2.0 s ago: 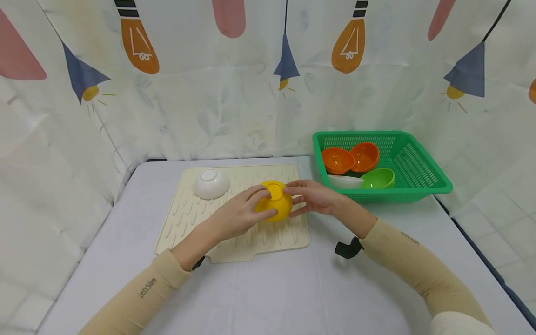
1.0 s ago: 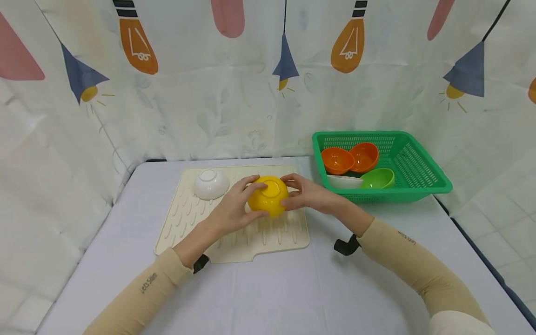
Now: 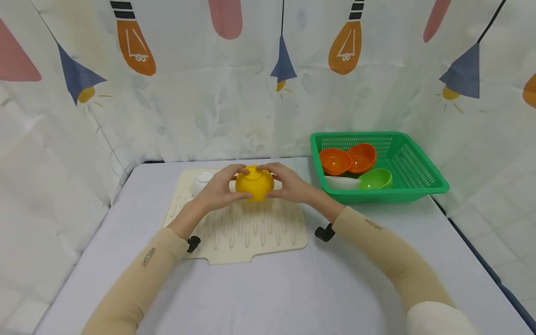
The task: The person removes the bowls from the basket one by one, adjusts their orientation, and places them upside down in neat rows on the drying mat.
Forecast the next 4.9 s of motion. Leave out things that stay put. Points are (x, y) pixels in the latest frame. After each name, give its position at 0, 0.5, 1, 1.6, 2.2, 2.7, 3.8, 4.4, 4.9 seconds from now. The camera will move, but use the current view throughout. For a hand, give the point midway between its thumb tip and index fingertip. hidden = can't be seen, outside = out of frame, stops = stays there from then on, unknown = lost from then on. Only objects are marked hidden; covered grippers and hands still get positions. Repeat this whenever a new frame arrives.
yellow bowl: (255, 183) (247, 180) stops
light green bowl: (375, 180) (375, 180) (375, 180) (375, 180) (375, 180) (375, 180) (375, 180) (375, 180) (387, 178)
left hand: (240, 187) (234, 181) (230, 183) (208, 170) (170, 175) (159, 196) stops
right hand: (252, 183) (242, 180) (238, 182) (241, 184) (250, 190) (254, 192) (303, 168) (365, 152) (384, 158)

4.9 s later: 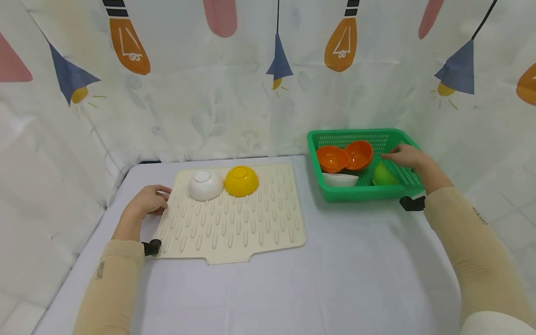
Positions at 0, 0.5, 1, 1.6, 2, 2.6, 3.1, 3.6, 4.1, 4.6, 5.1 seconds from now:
light green bowl: (384, 175) (381, 176) (378, 177) (376, 176) (374, 177) (380, 163) (365, 145) (328, 152) (294, 179) (277, 196) (273, 199)
left hand: (156, 200) (156, 200) (156, 200) (156, 201) (157, 200) (157, 200) (156, 200) (156, 200) (156, 200) (160, 192) (188, 179)

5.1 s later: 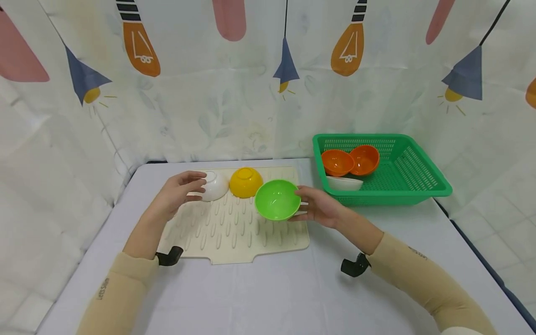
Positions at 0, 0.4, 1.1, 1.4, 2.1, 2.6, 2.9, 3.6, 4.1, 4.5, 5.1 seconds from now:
light green bowl: (278, 200) (275, 202) (273, 206) (271, 206) (266, 205) (272, 209) (275, 210) (276, 208) (275, 205) (274, 198) (274, 185)
left hand: (195, 179) (238, 197) (251, 198) (248, 198) (247, 205) (257, 222) (262, 221) (264, 220) (265, 212) (263, 203) (262, 188)
right hand: (282, 192) (280, 195) (278, 199) (277, 198) (278, 196) (274, 197) (276, 198) (277, 197) (278, 195) (277, 197) (272, 184)

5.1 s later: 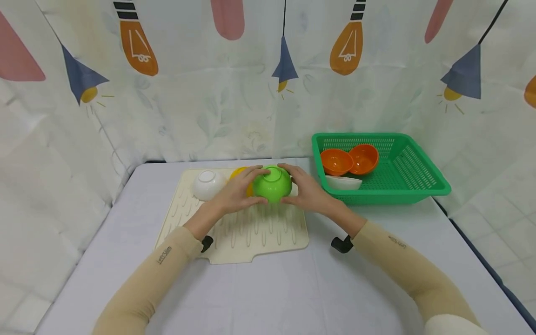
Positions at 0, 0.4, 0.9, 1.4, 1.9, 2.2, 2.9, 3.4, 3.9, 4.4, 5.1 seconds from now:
left hand: (260, 188) (261, 181) (264, 176) (265, 179) (261, 179) (260, 178) (258, 178) (254, 177) (229, 175) (188, 173) (159, 199)
right hand: (271, 184) (270, 180) (271, 177) (271, 179) (267, 179) (267, 179) (264, 178) (264, 182) (276, 174) (327, 142) (369, 135)

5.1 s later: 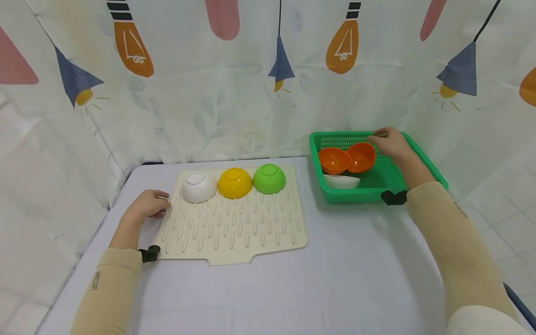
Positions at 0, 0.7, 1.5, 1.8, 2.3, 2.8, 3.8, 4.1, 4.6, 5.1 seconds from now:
orange bowl: (362, 157) (362, 157) (361, 158) (363, 159) (370, 155) (362, 140) (305, 157) (289, 167) (270, 188) (265, 192)
left hand: (156, 201) (158, 205) (158, 205) (158, 205) (158, 205) (158, 205) (159, 205) (159, 204) (158, 205) (161, 188)
right hand: (366, 134) (371, 145) (365, 150) (369, 150) (379, 143) (371, 130) (311, 149) (293, 159) (275, 179) (270, 184)

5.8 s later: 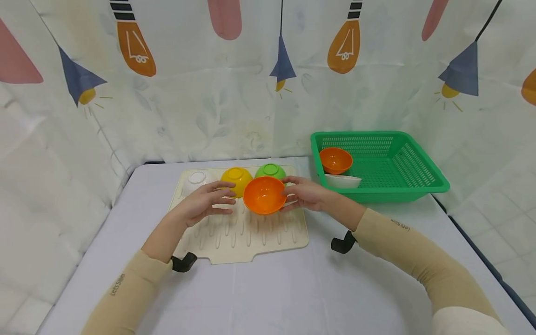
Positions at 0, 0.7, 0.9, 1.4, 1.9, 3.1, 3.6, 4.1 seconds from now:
orange bowl: (265, 195) (266, 196) (266, 196) (264, 202) (265, 203) (269, 204) (267, 205) (259, 204)
left hand: (222, 189) (243, 189) (241, 189) (242, 198) (250, 214) (258, 210) (257, 212) (247, 212)
right hand: (271, 188) (272, 190) (272, 189) (272, 185) (268, 189) (271, 191) (268, 194) (260, 201)

